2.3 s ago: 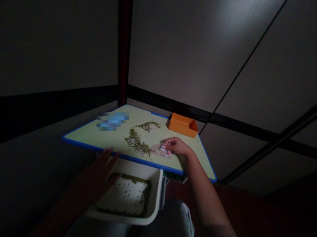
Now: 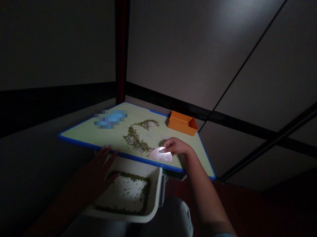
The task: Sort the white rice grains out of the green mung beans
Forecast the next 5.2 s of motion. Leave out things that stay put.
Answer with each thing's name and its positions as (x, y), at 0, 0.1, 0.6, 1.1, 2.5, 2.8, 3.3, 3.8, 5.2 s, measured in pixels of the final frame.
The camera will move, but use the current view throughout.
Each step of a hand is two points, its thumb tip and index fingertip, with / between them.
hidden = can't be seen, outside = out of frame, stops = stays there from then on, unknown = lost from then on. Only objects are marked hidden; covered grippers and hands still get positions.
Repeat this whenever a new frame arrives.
pink transparent plastic protractor: (161, 155) (161, 154) (159, 154) (159, 154) (155, 157) (155, 157) (154, 154) (153, 154) (157, 146)
right hand: (161, 152)/(164, 153) (162, 151)/(165, 152) (159, 151)/(162, 152) (159, 152)/(162, 153) (155, 155)/(159, 155) (156, 155)/(161, 156) (154, 150)/(159, 153) (154, 152)/(157, 153) (157, 144)/(160, 146)

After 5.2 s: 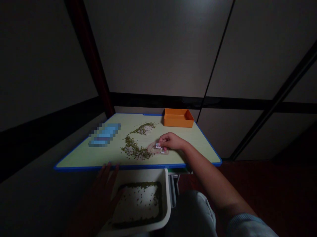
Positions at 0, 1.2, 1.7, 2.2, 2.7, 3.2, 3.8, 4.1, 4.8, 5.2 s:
pink transparent plastic protractor: (158, 149) (158, 144) (159, 146) (160, 142) (162, 139) (159, 139) (158, 143) (162, 144) (166, 144) (167, 146)
right hand: (157, 147)/(161, 148) (160, 142)/(163, 144) (158, 144)/(162, 146) (162, 140)/(165, 142) (163, 137)/(166, 139) (161, 136)/(162, 138) (160, 139)/(163, 141) (163, 139)/(167, 142) (164, 138)/(167, 142) (164, 141)/(167, 143)

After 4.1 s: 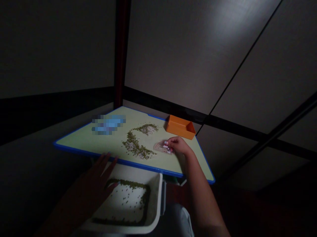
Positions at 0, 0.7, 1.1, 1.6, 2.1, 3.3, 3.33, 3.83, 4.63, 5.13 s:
pink transparent plastic protractor: (162, 147) (165, 149) (166, 151) (168, 152) (168, 148) (170, 149) (169, 149) (167, 149) (165, 150) (165, 151)

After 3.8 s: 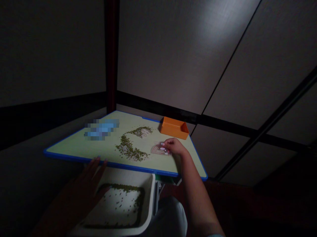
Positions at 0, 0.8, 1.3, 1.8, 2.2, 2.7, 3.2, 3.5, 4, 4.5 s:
pink transparent plastic protractor: (160, 150) (159, 152) (159, 153) (159, 155) (160, 156) (160, 157) (158, 153) (158, 156) (161, 158) (160, 155)
right hand: (161, 145)/(164, 149) (159, 147)/(161, 150) (159, 148)/(160, 152) (158, 150)/(159, 153) (159, 151)/(159, 154) (160, 154)/(163, 155) (159, 149)/(162, 152) (158, 152)/(161, 154) (160, 153)/(163, 156) (159, 150)/(162, 153)

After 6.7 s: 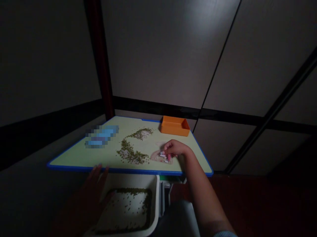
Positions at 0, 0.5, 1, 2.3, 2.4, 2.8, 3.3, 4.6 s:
pink transparent plastic protractor: (160, 157) (157, 153) (159, 158) (162, 160) (162, 160) (163, 164) (162, 162) (160, 159)
right hand: (162, 155)/(166, 156) (158, 150)/(162, 152) (159, 155)/(162, 156) (161, 155)/(164, 157) (161, 156)/(164, 158) (162, 161)/(165, 161) (162, 159)/(165, 160) (161, 155)/(166, 157)

